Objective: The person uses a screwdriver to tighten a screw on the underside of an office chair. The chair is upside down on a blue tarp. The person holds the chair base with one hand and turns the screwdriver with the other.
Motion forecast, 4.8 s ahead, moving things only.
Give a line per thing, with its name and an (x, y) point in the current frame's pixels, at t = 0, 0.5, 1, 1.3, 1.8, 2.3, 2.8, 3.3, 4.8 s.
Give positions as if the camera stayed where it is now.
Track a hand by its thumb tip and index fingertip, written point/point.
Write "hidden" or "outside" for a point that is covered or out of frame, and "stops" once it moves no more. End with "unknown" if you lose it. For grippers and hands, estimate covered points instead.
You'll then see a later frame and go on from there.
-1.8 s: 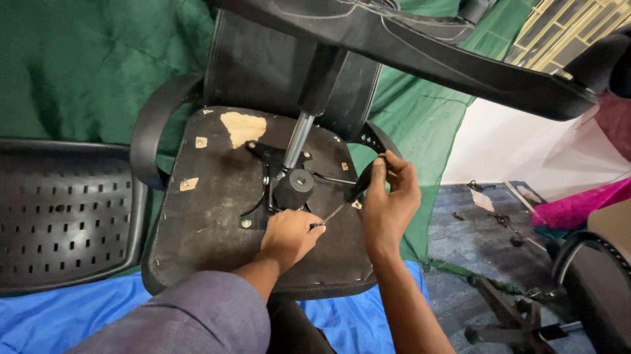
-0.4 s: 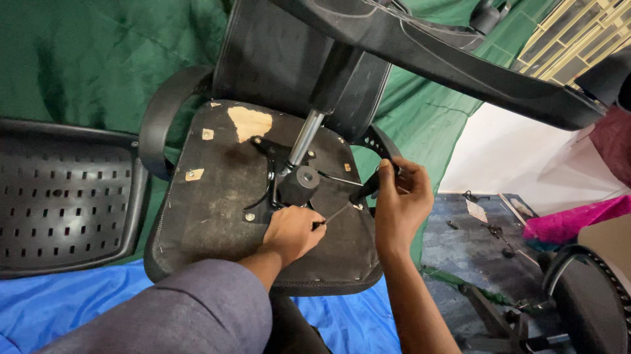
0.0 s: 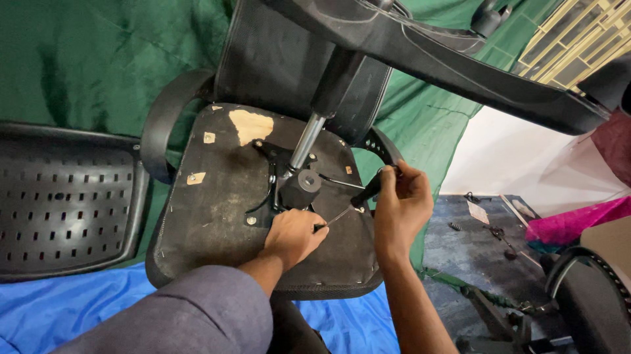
right hand: (390, 167)/(395, 165) (384, 168)/(390, 170) (382, 164)/(387, 172) (387, 162)/(387, 163) (380, 162)/(382, 157) (382, 163)/(387, 164) (378, 167)/(387, 165) (377, 161)/(387, 172) (369, 165)/(381, 167)

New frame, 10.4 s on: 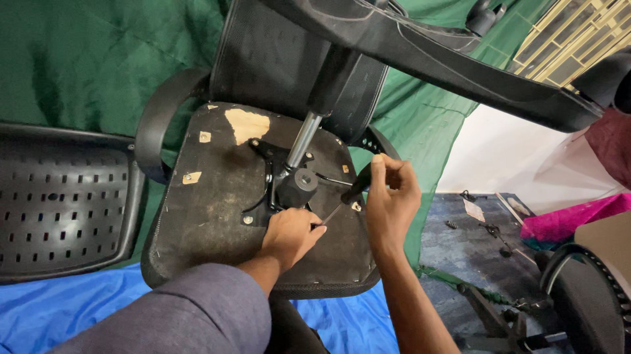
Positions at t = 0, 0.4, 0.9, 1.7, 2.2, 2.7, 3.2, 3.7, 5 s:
right hand: (379, 158)/(378, 163) (365, 161)/(374, 167) (371, 162)/(380, 168) (377, 165)/(380, 166) (360, 167)/(374, 161) (369, 160)/(378, 168) (372, 161)/(375, 167) (379, 161)/(376, 160) (363, 162)/(372, 168)

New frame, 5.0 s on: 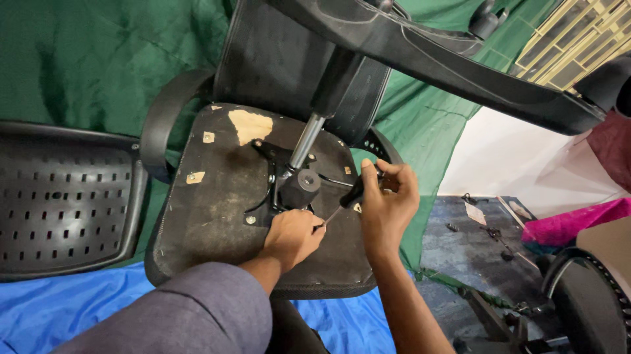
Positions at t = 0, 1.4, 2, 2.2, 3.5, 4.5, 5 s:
right hand: (367, 162)/(376, 169) (372, 163)/(381, 166) (379, 161)/(381, 160) (369, 161)/(373, 167) (369, 163)/(376, 169) (388, 170)/(390, 170) (386, 167)/(386, 165)

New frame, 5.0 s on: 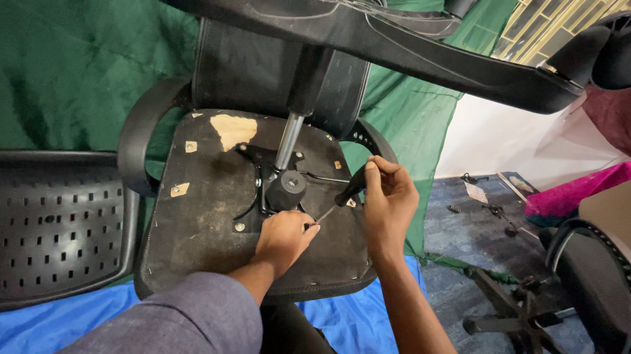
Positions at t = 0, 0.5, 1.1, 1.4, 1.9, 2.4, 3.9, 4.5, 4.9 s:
right hand: (371, 162)/(372, 160) (349, 168)/(358, 169) (357, 164)/(367, 168) (353, 165)/(360, 164) (356, 163)/(363, 163) (356, 164)/(364, 166) (360, 161)/(363, 162) stops

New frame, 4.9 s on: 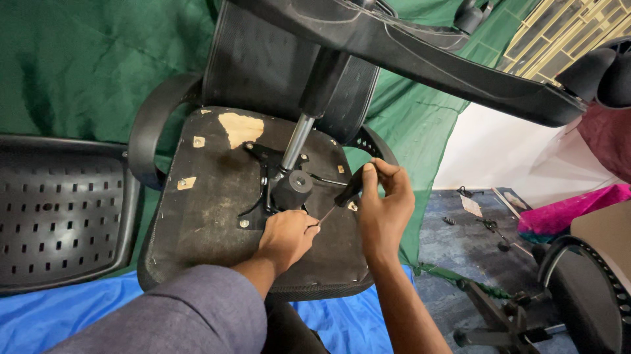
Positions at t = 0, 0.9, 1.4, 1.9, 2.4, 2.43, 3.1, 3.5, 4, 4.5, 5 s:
right hand: (368, 164)/(373, 163) (371, 164)/(374, 163) (375, 172)/(371, 168) (369, 167)/(369, 164) (361, 169)/(370, 169) (361, 168)/(370, 169) (369, 164)/(370, 170) (368, 168)/(369, 175) (361, 162)/(362, 160) (356, 159)/(357, 153) (367, 162)/(370, 165)

